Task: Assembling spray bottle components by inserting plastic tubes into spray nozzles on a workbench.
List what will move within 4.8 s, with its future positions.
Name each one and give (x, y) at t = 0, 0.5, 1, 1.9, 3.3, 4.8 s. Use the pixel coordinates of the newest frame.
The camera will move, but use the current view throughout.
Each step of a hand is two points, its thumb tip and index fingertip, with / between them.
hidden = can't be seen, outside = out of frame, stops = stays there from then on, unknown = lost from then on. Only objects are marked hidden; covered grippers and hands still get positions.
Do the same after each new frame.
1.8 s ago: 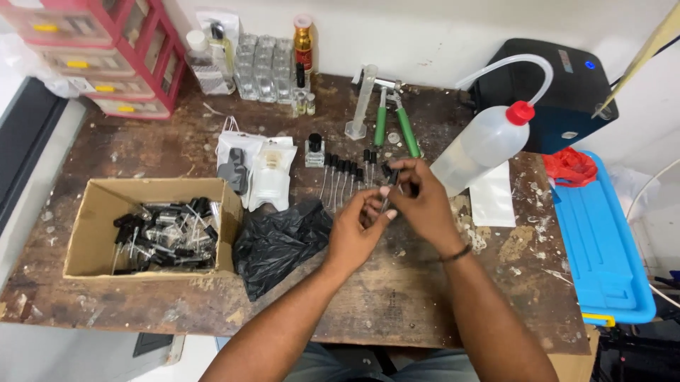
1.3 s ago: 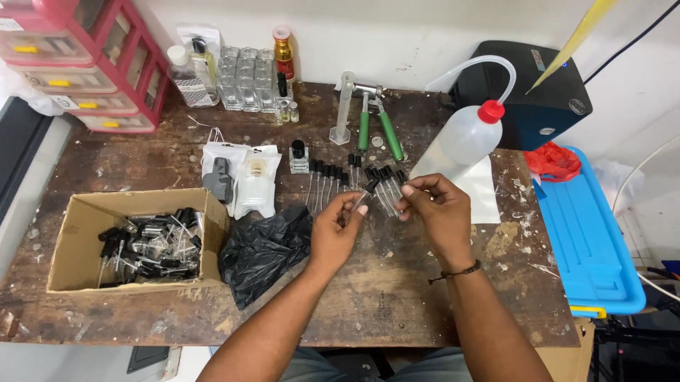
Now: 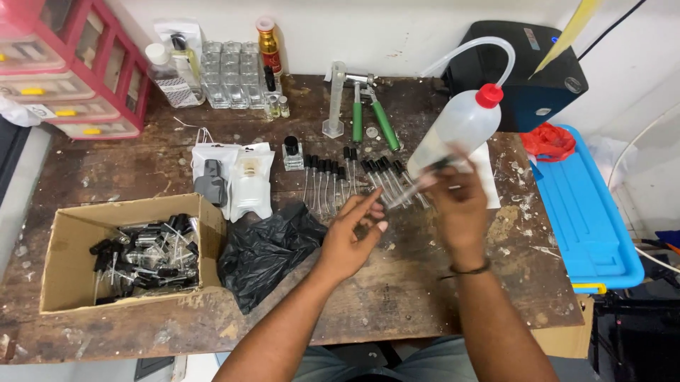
black plastic bag: (270, 253) (270, 253) (270, 253) (270, 253) (295, 248) (297, 278)
clear spray vials with black caps: (418, 185) (440, 186) (414, 206) (384, 197) (393, 210) (323, 225)
left hand: (380, 224)/(379, 190) (382, 229)/(389, 221) (398, 238)/(395, 228) (379, 226)/(374, 206) (289, 255)/(283, 256) (278, 256)/(271, 232)
right hand: (426, 178)/(455, 144) (434, 196)/(433, 174) (418, 197)/(410, 175) (392, 204)/(395, 184) (385, 215)/(384, 198) (320, 227)/(324, 193)

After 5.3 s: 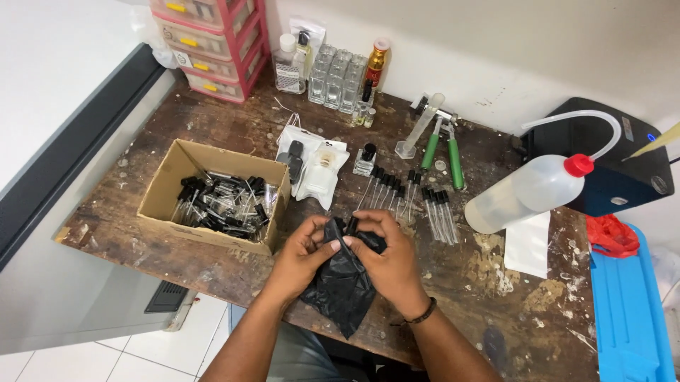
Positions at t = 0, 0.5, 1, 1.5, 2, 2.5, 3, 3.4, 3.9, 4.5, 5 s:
black plastic bag: (342, 281) (339, 280) (342, 283) (343, 281) (343, 282) (362, 271) (359, 266) (360, 279) (358, 278) (352, 265) (365, 276)
bunch of black-capped spray vials: (439, 215) (434, 203) (428, 195) (429, 197) (439, 200) (431, 208) (395, 210) (386, 219) (382, 220) (392, 227) (405, 222)
left hand: (338, 244)/(338, 226) (327, 258)/(318, 215) (325, 262)/(323, 233) (328, 262)/(328, 234) (328, 261)/(328, 234) (350, 256)/(339, 212) (358, 246)/(348, 209) (353, 249)/(352, 232) (355, 239)/(354, 228) (352, 234)/(346, 221) (381, 267)/(373, 232)
right hand: (348, 239)/(358, 215) (432, 214)/(442, 199) (421, 212)/(445, 187) (431, 211)/(450, 188) (428, 211)/(443, 192) (423, 182)/(427, 179) (368, 202)/(377, 196) (359, 216)/(366, 210) (352, 224)/(363, 214) (367, 227)/(371, 225) (381, 213)/(374, 216)

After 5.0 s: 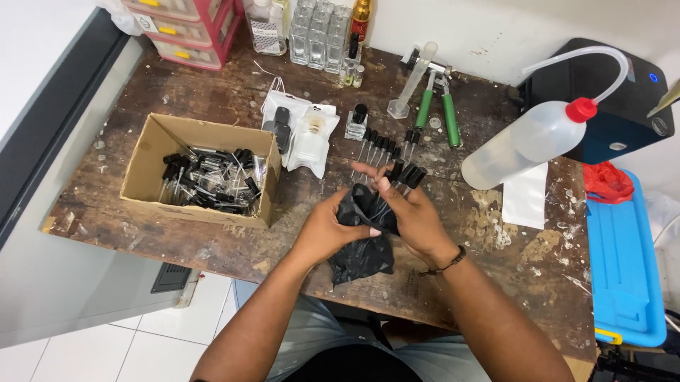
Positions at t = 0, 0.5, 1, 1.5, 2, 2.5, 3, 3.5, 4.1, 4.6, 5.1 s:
black plastic bag: (362, 242) (358, 256) (357, 250) (360, 249) (358, 249) (352, 245) (356, 238) (363, 237) (359, 247) (366, 259) (363, 272)
bunch of black-capped spray vials: (401, 184) (381, 201) (376, 195) (374, 195) (371, 194) (350, 188) (360, 180) (370, 199) (383, 236) (388, 251) (376, 267)
left hand: (378, 232)/(368, 197) (376, 233)/(377, 210) (379, 231)/(374, 205) (384, 228)/(380, 200) (383, 229)/(380, 202) (365, 222)/(359, 195) (378, 218)/(373, 180) (372, 226)/(375, 196) (365, 251)/(365, 214) (361, 267)/(374, 228) (371, 292)/(371, 234)
right hand: (375, 175)/(367, 179) (356, 208)/(352, 194) (379, 190)/(370, 161) (433, 171)/(399, 151) (427, 178)/(391, 157) (368, 233)/(375, 217) (388, 216)/(389, 209) (394, 214)/(404, 180) (400, 242)/(408, 217) (402, 261)/(418, 238) (385, 276)/(393, 253)

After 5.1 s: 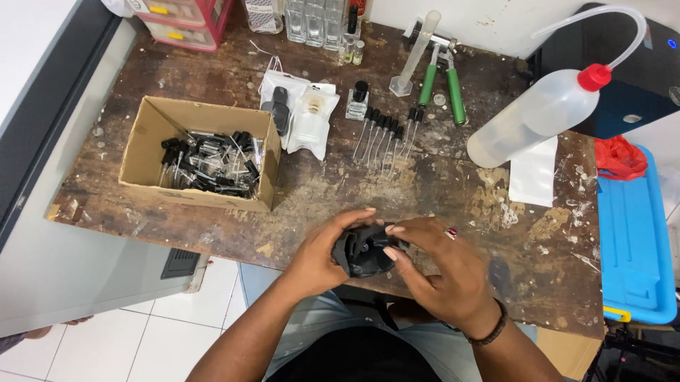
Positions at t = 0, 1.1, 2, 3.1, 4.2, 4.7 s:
black plastic bag: (364, 251) (373, 244) (384, 224) (393, 216) (384, 202) (379, 203)
pair of black-capped spray vials: (412, 128) (412, 128) (412, 128) (412, 128) (437, 177) (447, 191)
left hand: (373, 271)/(372, 212) (337, 249)/(347, 205) (339, 206)/(351, 198) (376, 221)/(372, 213) (426, 221)/(418, 200) (437, 218)/(425, 196)
right hand: (387, 254)/(394, 230) (409, 262)/(405, 215) (410, 259)/(411, 238) (460, 214)/(435, 215) (466, 185)/(461, 166) (463, 211)/(464, 194)

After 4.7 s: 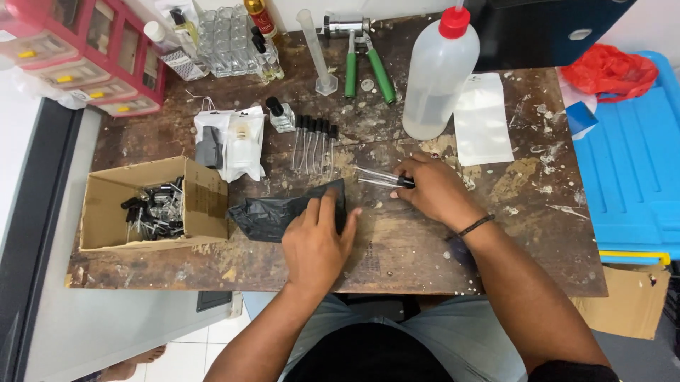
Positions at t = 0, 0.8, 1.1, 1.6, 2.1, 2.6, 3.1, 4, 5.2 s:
black plastic bag: (287, 215) (287, 217) (281, 218) (266, 219) (263, 222) (261, 224) (260, 223) (260, 217) (250, 220)
pair of black-capped spray vials: (386, 178) (366, 225) hidden hidden hidden hidden hidden hidden hidden
small bunch of black-capped spray vials: (324, 146) (324, 146) (324, 146) (324, 146) (324, 150) (335, 160) (347, 166) (357, 220) (343, 204)
left hand: (354, 214)/(334, 195) (334, 214)/(335, 212) (333, 218)/(334, 217) (320, 220)/(318, 219) (315, 224)/(311, 224) (310, 224)/(308, 225) (309, 223)/(305, 224) (320, 213)/(315, 209) (304, 209)/(304, 205)
right hand: (400, 195)/(400, 177) (375, 234)/(371, 225) (334, 230)/(335, 224) (342, 237)/(329, 219) (339, 164)/(306, 145) (340, 171)/(331, 148) (352, 180)/(349, 165) (356, 237)/(354, 226) (322, 223)/(317, 208)

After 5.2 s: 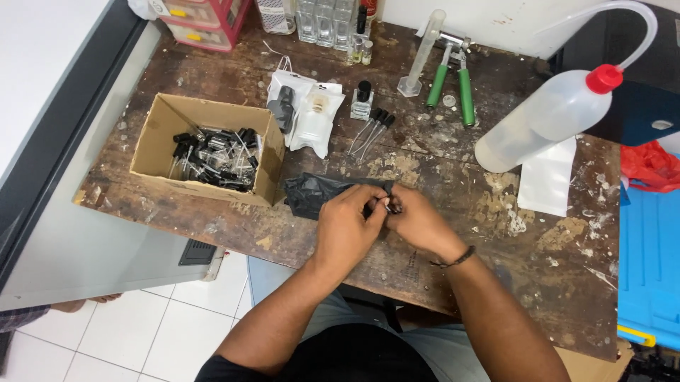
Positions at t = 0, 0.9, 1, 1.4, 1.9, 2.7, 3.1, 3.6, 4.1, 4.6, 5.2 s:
black plastic bag: (322, 195) (328, 187) (328, 187) (330, 188) (329, 186) (330, 187) (325, 190) (324, 192) (324, 187) (316, 188) (311, 187)
small bunch of black-capped spray vials: (372, 133) (372, 133) (372, 133) (372, 133) (372, 133) (372, 133) (361, 143) (373, 140) (420, 211) (390, 204) (385, 197)
left hand: (381, 202)/(382, 198) (375, 198)/(376, 194) (376, 197)/(377, 193) (384, 198)/(385, 193) (376, 198)/(378, 193) (372, 201)/(377, 197) (365, 206)/(370, 202) (366, 201)/(370, 199) (370, 196)/(374, 193) (377, 192)/(382, 190) (369, 191)/(371, 190)
right hand: (379, 219)/(375, 203) (385, 218)/(384, 199) (388, 211)/(390, 195) (398, 199)/(402, 193) (391, 202)/(391, 193) (404, 154)/(398, 144) (382, 147)/(367, 133) (390, 156)/(379, 132) (423, 225)/(410, 206) (379, 216)/(373, 192) (388, 209)/(372, 185)

